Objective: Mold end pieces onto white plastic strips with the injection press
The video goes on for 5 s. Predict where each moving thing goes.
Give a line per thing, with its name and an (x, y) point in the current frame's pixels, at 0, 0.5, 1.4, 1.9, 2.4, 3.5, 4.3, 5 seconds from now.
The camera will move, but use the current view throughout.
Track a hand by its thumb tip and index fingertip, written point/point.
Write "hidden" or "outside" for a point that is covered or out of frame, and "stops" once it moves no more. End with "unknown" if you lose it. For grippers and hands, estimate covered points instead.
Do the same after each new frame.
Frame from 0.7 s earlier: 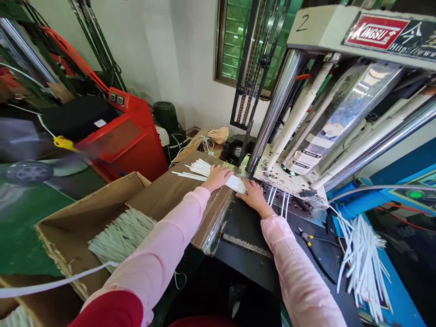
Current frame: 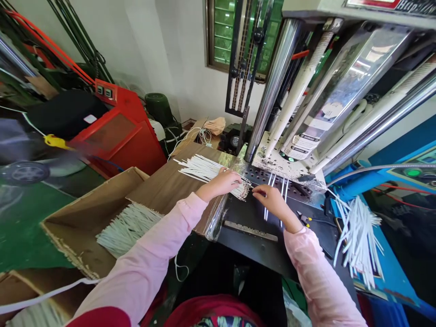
metal holder bar: (251, 231) (251, 231) (251, 231) (256, 231) (251, 231) (258, 234) (256, 232) (266, 227)
pile of white plastic strips: (211, 174) (213, 175) (220, 170) stops
white plastic strip: hidden hidden (249, 284) (264, 285) (263, 286) (264, 292) (264, 292) (258, 283)
white plastic strip: hidden hidden (308, 257) (297, 283) (289, 282) (291, 298) (291, 298) (287, 292)
white plastic strip: hidden hidden hidden hidden hidden (209, 174) (232, 258) (228, 265)
white plastic strip: hidden hidden hidden hidden hidden (283, 204) (280, 292) (278, 291)
left hand: (239, 184)/(241, 185) (238, 183)/(240, 187) (247, 218)/(250, 220) (248, 223)/(251, 228) (246, 230)/(248, 234) (233, 178)/(237, 178) (228, 222)/(234, 221) (240, 228)/(243, 228)
right hand: (254, 193)/(251, 192) (247, 200)/(246, 202) (280, 226)/(278, 225) (262, 231)/(259, 233) (262, 233)/(257, 236) (313, 203)/(311, 199) (268, 240)/(262, 240) (291, 222)/(289, 215)

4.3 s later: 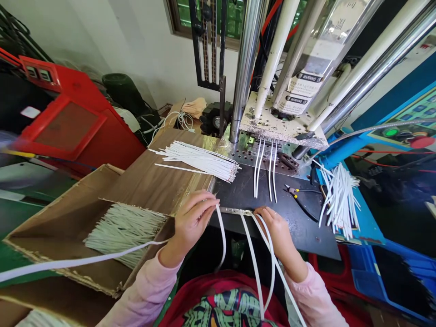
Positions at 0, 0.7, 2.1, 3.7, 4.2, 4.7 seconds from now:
metal holder bar: (238, 212) (250, 205) (255, 195) hidden hidden hidden
white plastic strip: (254, 263) (251, 255) (217, 227) (259, 172) stops
white plastic strip: (279, 270) (277, 259) (241, 231) (269, 175) stops
white plastic strip: (223, 238) (222, 244) (207, 229) (256, 171) stops
white plastic strip: (272, 257) (270, 257) (246, 235) (276, 176) stops
left hand: (215, 205)/(220, 203) (229, 209)/(233, 209) (226, 206)/(230, 203) unknown
right hand: (258, 216)/(253, 216) (280, 196)/(278, 190) (296, 141)/(291, 145) (277, 143)/(279, 138) (275, 148)/(270, 145) unknown

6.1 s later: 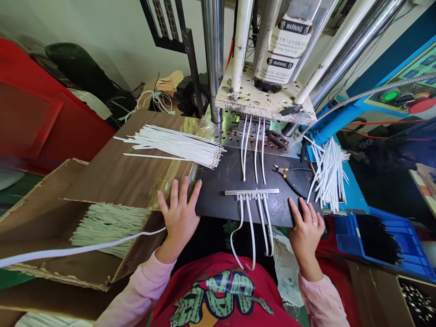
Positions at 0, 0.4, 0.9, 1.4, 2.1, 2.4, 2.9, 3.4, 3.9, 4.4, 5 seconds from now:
metal holder bar: (252, 192) (252, 192) (241, 196) (245, 199) (233, 192) (234, 189) (235, 188) (231, 189) (216, 196) (220, 197) (220, 197)
bunch of four molded white strips: (253, 229) (253, 229) (244, 240) (243, 229) (232, 222) (230, 224) (226, 234) hidden (77, 185) outside outside
white plastic runner scrap: (252, 197) (252, 197) (280, 208) (315, 222) hidden hidden hidden hidden hidden hidden hidden
left hand: (192, 210)/(200, 182) (200, 212)/(201, 184) (235, 196)/(238, 193) (223, 194)/(225, 193) (221, 189)/(223, 182) (229, 206)/(229, 223) (252, 221)/(250, 241) (92, 120)/(100, 62) (179, 187)/(186, 173) (213, 153)/(215, 152) (211, 148)/(213, 150)
right hand: (297, 220)/(291, 200) (293, 224)/(290, 203) (238, 203)/(243, 196) (331, 201)/(327, 210) (247, 202)/(250, 199) (243, 199)/(250, 198) (249, 193)/(254, 194) (240, 196)/(241, 190) (222, 178)/(220, 177) (222, 169)/(220, 169) (317, 153)/(319, 151)

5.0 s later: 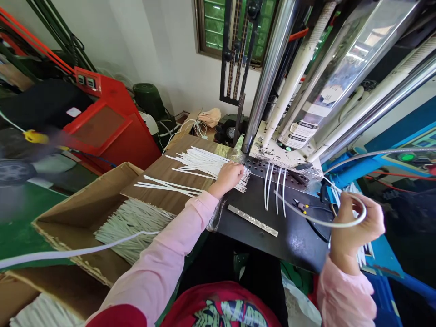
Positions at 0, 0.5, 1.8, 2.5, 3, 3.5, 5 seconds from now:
metal holder bar: (253, 221) (250, 218) (255, 223) (250, 220) (250, 220) (251, 221) (261, 217)
white plastic strip: (327, 223) (282, 271) (272, 274) (274, 270) (274, 270) (274, 270) (266, 251)
white plastic strip: hidden (233, 202) (250, 273) (250, 268) (250, 268) (250, 268) (245, 246)
white plastic strip: hidden hidden hidden hidden (311, 199) (283, 270) (273, 253)
left hand: (242, 174)/(242, 176) (224, 181)/(239, 177) (248, 221)/(249, 223) (242, 161)/(243, 162) (242, 158)/(244, 160) (217, 193)/(219, 197) (239, 219)/(245, 215)
right hand: (341, 196)/(343, 194) (264, 224)/(261, 224) (260, 227)/(253, 222) (246, 186)/(244, 188) (351, 200)/(355, 198) (269, 228)/(266, 226) (307, 193)/(313, 189)

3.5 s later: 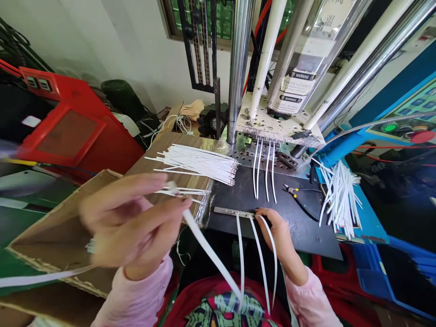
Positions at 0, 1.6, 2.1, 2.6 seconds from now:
metal holder bar: (237, 213) (247, 208) (246, 209) (245, 211)
white plastic strip: (258, 169) (258, 169) (258, 169) (262, 192)
white plastic strip: (266, 171) (266, 171) (266, 171) (269, 200)
white plastic strip: (254, 168) (254, 168) (254, 168) (258, 190)
white plastic strip: (273, 173) (273, 173) (273, 173) (277, 202)
white plastic strip: (262, 263) (256, 240) (253, 231) (241, 229)
white plastic strip: (242, 259) (236, 238) (234, 229) (218, 222)
white plastic strip: (275, 256) (263, 241) (258, 231) (249, 234)
white plastic strip: (210, 252) (229, 234) (228, 226) (213, 219)
left hand: (183, 193)/(181, 198) (227, 213)/(233, 208) (229, 213)/(233, 208) (223, 212)/(228, 208)
right hand: (259, 217)/(256, 216) (296, 177)/(302, 172) (274, 140)/(277, 135) (289, 148)/(285, 154)

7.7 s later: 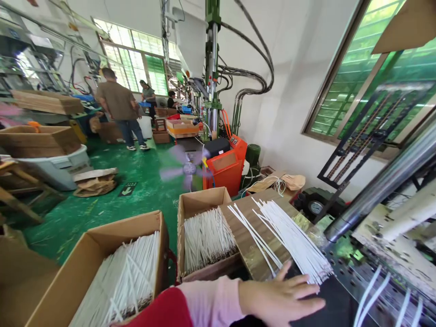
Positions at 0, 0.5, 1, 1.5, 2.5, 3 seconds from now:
left hand: (310, 324)/(330, 302) (280, 318)/(298, 303) (280, 300)/(305, 300) (273, 297)/(306, 300) outside outside

